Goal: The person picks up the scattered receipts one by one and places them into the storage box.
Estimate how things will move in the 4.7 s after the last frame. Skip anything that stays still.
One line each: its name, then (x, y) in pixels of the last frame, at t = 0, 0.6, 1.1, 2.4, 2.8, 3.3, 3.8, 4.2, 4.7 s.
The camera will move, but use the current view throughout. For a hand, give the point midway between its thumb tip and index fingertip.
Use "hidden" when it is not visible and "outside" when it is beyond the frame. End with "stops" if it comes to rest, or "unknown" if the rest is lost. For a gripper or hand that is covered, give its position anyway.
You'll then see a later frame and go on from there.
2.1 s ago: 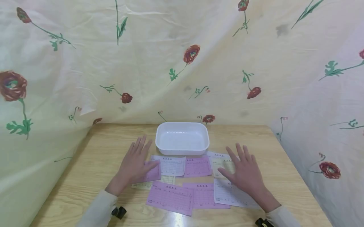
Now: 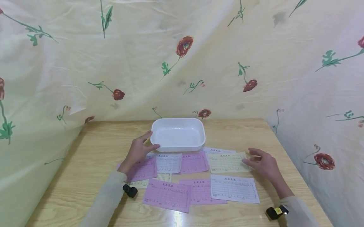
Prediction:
yellow receipt: (228, 163) (228, 163) (228, 163) (237, 153) (238, 145) (234, 136) (222, 130) (211, 128) (197, 125)
right hand: (251, 155) (250, 157) (249, 159) (261, 151) (263, 143) (259, 134) (247, 128) (234, 124) (219, 122)

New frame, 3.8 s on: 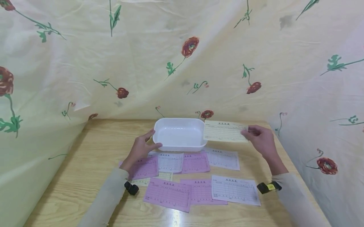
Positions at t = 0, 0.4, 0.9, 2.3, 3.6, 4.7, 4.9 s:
yellow receipt: (226, 131) (214, 128) (200, 125) (176, 130) (175, 139) stops
right hand: (250, 129) (237, 126) (222, 123) (194, 126) (199, 123) (238, 136) (241, 141)

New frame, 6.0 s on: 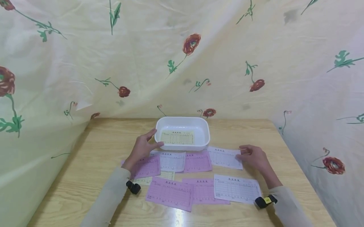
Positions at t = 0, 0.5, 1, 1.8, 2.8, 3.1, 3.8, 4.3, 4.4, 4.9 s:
white receipt: (224, 158) (224, 158) (226, 156) (234, 150) (235, 136) (228, 132) (210, 128) (196, 125) (193, 124) (181, 127)
right hand: (244, 152) (245, 153) (248, 150) (260, 147) (261, 134) (254, 129) (235, 122) (220, 120) (217, 120) (204, 121)

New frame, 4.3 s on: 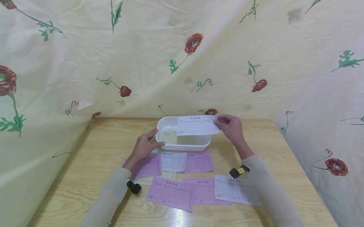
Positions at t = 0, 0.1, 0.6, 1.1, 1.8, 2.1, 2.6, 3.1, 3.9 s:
white receipt: (198, 125) (195, 125) (183, 127) (178, 132) (177, 137) stops
right hand: (221, 120) (218, 120) (205, 122) (198, 126) (196, 127) (200, 124) (217, 125) (242, 139) (261, 170)

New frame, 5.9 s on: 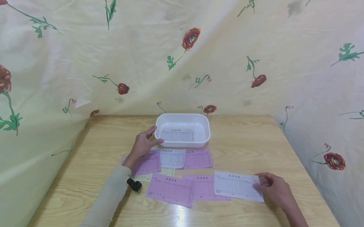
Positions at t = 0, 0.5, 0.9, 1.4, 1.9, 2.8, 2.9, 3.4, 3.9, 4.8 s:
white receipt: (238, 186) (239, 184) (239, 181) (241, 173) (237, 164) (222, 142) (219, 138) (205, 128) (191, 124) (177, 128)
right hand: (262, 181) (263, 179) (264, 176) (266, 170) (264, 162) (248, 139) (245, 137) (229, 125) (214, 120) (197, 122)

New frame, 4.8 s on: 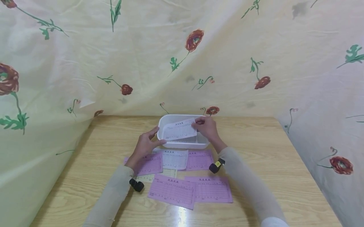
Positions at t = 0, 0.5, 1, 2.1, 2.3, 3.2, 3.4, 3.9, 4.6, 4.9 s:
right hand: (200, 124) (199, 124) (204, 120) (226, 157) (227, 162) (232, 179) stops

